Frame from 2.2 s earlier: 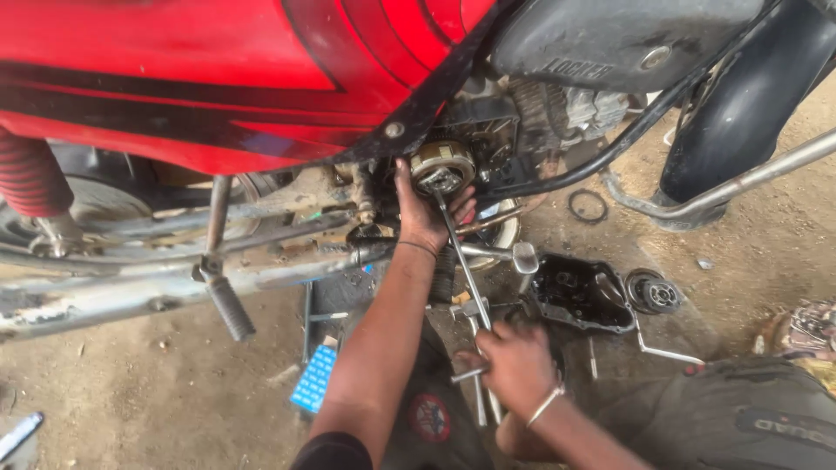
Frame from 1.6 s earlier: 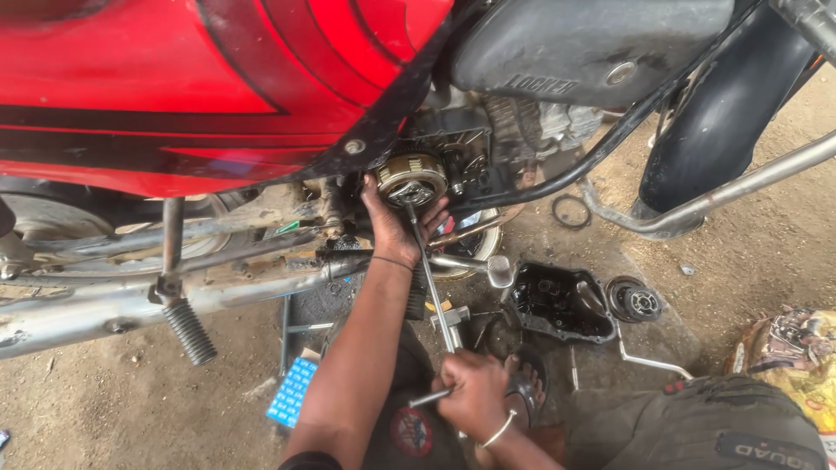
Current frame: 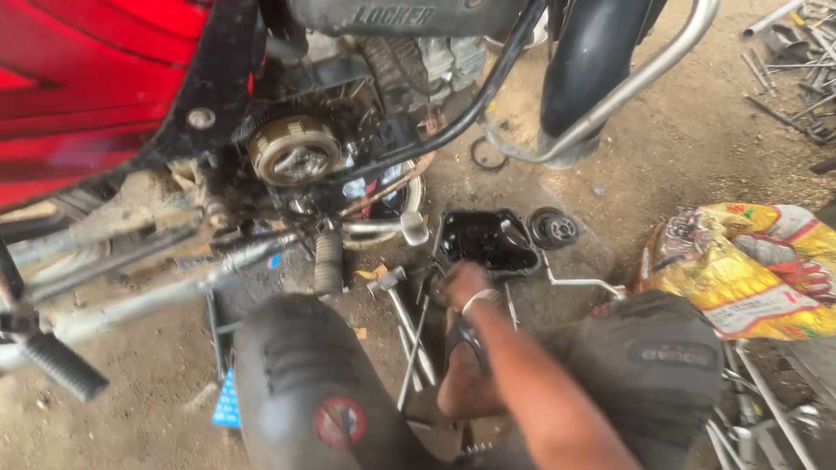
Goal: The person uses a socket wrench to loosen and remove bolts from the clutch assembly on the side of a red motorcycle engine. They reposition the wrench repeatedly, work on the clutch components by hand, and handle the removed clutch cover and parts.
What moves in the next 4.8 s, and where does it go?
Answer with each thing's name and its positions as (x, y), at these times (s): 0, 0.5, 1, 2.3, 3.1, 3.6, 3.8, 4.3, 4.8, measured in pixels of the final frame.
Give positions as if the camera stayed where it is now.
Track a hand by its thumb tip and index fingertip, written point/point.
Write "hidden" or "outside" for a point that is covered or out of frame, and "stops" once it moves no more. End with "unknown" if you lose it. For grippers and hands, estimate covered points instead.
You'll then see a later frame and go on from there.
dark rag with red pattern: hidden hidden hidden (368, 412) outside outside outside outside (350, 468)
small metal clutch bearing: hidden hidden hidden hidden outside (315, 292) (309, 223) (303, 215) (291, 217)
right hand: (453, 288)/(451, 288) (474, 243)/(476, 247) (469, 285)/(475, 277) (349, 445)/(343, 411) outside/(315, 468) (346, 297)/(343, 280) (310, 230)/(314, 217) (304, 211)/(312, 208) (306, 209)/(307, 213)

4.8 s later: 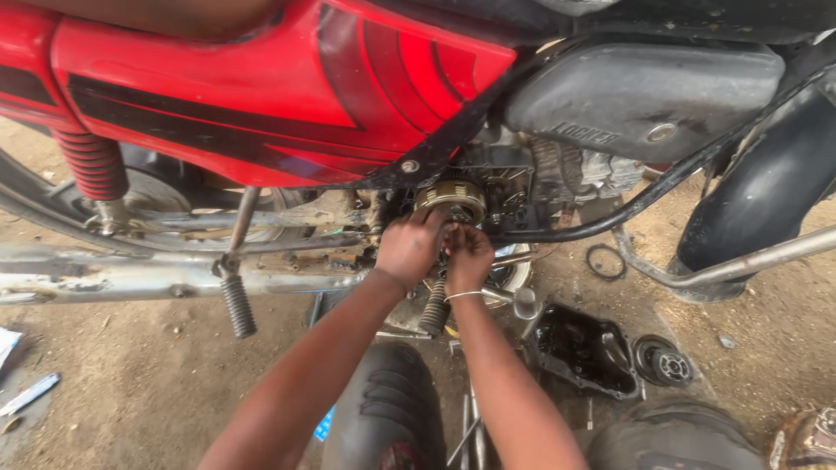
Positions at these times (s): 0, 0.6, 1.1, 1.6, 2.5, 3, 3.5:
dark rag with red pattern: (402, 458) (402, 458) (402, 458) (402, 458) hidden hidden outside
left hand: (444, 231)/(442, 215) (453, 223)/(445, 210) (453, 220)/(444, 210) (444, 223)/(443, 210) (443, 221)/(437, 215) (451, 244)/(442, 228) outside
right hand: (454, 225)/(453, 228) (460, 224)/(455, 224) (459, 223)/(453, 225) (456, 229)/(480, 225) (460, 223)/(471, 217) (467, 224)/(474, 221) outside

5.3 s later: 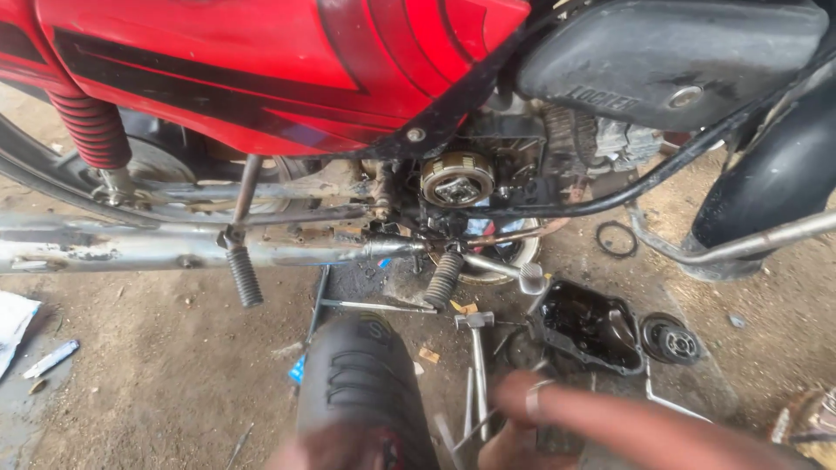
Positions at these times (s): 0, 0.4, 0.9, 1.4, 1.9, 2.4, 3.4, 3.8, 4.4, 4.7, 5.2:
T-handle socket wrench: (481, 424) (643, 415) (623, 364) (548, 257) (549, 244) (545, 239) (552, 237) (546, 250) (554, 250) (551, 249) (554, 237)
left hand: (352, 467)/(357, 444) (540, 391)/(534, 347) (351, 295)/(357, 299) (443, 192)/(435, 195) (442, 193)/(442, 203) (440, 191)/(443, 203) (446, 195)/(444, 203) (438, 192)/(444, 204) (435, 191)/(440, 201) (438, 195)/(444, 206) (437, 198)/(445, 208)
right hand: (517, 409)/(509, 398) (624, 423)/(633, 414) (632, 372)/(632, 367) (560, 263)/(582, 249) (552, 255)/(573, 244) (549, 250)/(572, 241) (555, 253)/(576, 238) (554, 254)/(568, 239) (558, 256)/(578, 248) (556, 254)/(577, 241) (551, 252)/(575, 241)

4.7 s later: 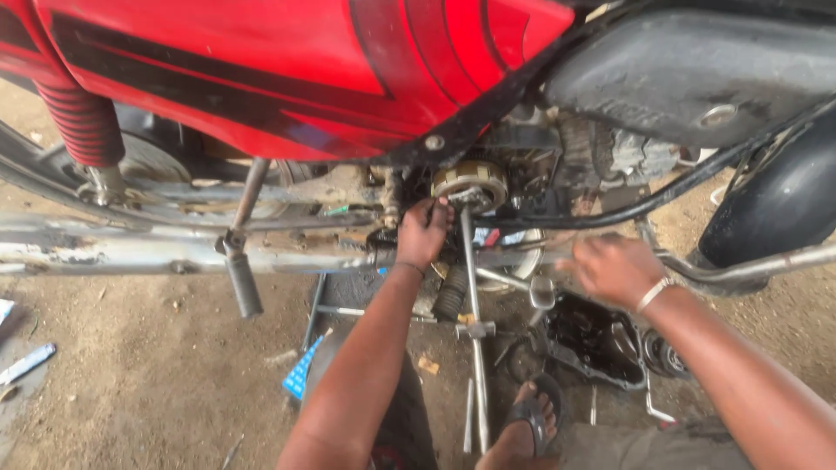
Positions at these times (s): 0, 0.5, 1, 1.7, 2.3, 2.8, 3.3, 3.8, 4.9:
left hand: (445, 203)/(449, 213) (444, 206)/(451, 215) (446, 207)/(449, 208) (442, 203)/(448, 209) (440, 203)/(446, 208) (441, 203)/(448, 207) (444, 204)/(450, 212) (460, 210)/(446, 210) (447, 205)/(443, 210)
right hand: (564, 264)/(584, 250) (560, 263)/(582, 250) (565, 265)/(587, 263) (569, 274)/(580, 262) (569, 253)/(581, 246) (576, 262)/(589, 253) (563, 263)/(576, 259) (576, 279)/(582, 266) (576, 270)/(589, 256)

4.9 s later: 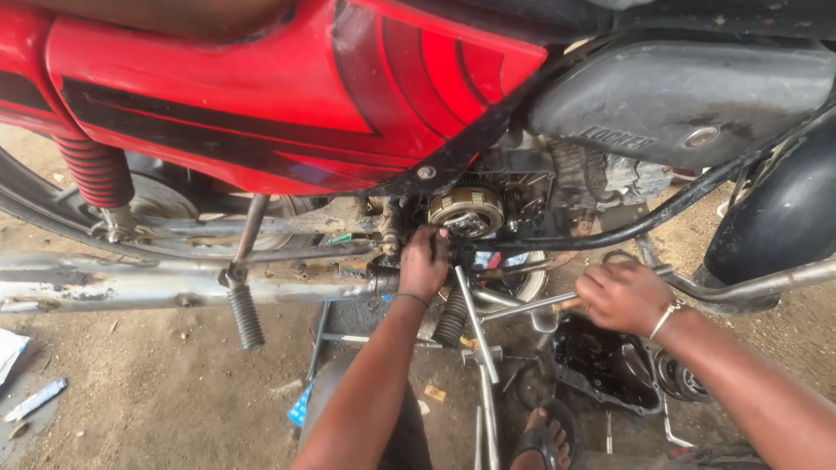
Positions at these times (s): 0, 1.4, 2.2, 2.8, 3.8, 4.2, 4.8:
T-handle socket wrench: (570, 296) (561, 277) (572, 272) (568, 274) (560, 296) (554, 297) (561, 285)
left hand: (445, 231)/(442, 236) (445, 231)/(443, 235) (447, 234)/(445, 239) (444, 236)/(445, 240) (434, 239)/(445, 238) stops
right hand: (575, 294)/(588, 280) (563, 287)/(574, 276) (575, 286)/(583, 277) (567, 294)/(576, 281) (564, 303)/(576, 288) (551, 295)/(568, 291) (559, 285)/(576, 275)

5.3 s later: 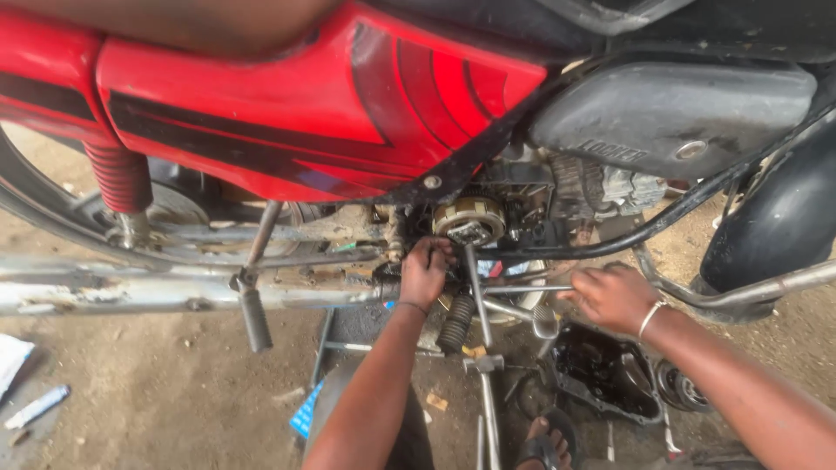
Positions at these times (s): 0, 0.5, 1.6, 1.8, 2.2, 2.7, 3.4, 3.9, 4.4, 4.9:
T-handle socket wrench: (567, 289) (559, 278) (558, 281) (561, 284) (556, 295) (558, 285) (591, 309) (637, 321) (635, 331) (632, 335)
left hand: (436, 252)/(445, 245) (437, 252)/(447, 245) (435, 253)/(447, 247) (436, 254)/(447, 246) (437, 255)/(447, 247) (438, 253)/(448, 246) (476, 244)/(448, 252) (472, 235)/(450, 244) (468, 235)/(451, 245) (474, 239)/(451, 245)
right hand: (562, 297)/(576, 285) (551, 293)/(565, 284) (554, 291)/(570, 282) (560, 294)/(576, 285) (551, 304)/(567, 297) (552, 302)/(567, 293) (592, 318)/(614, 327) (628, 330)/(651, 337) (628, 339)/(655, 345) (626, 343)/(648, 344)

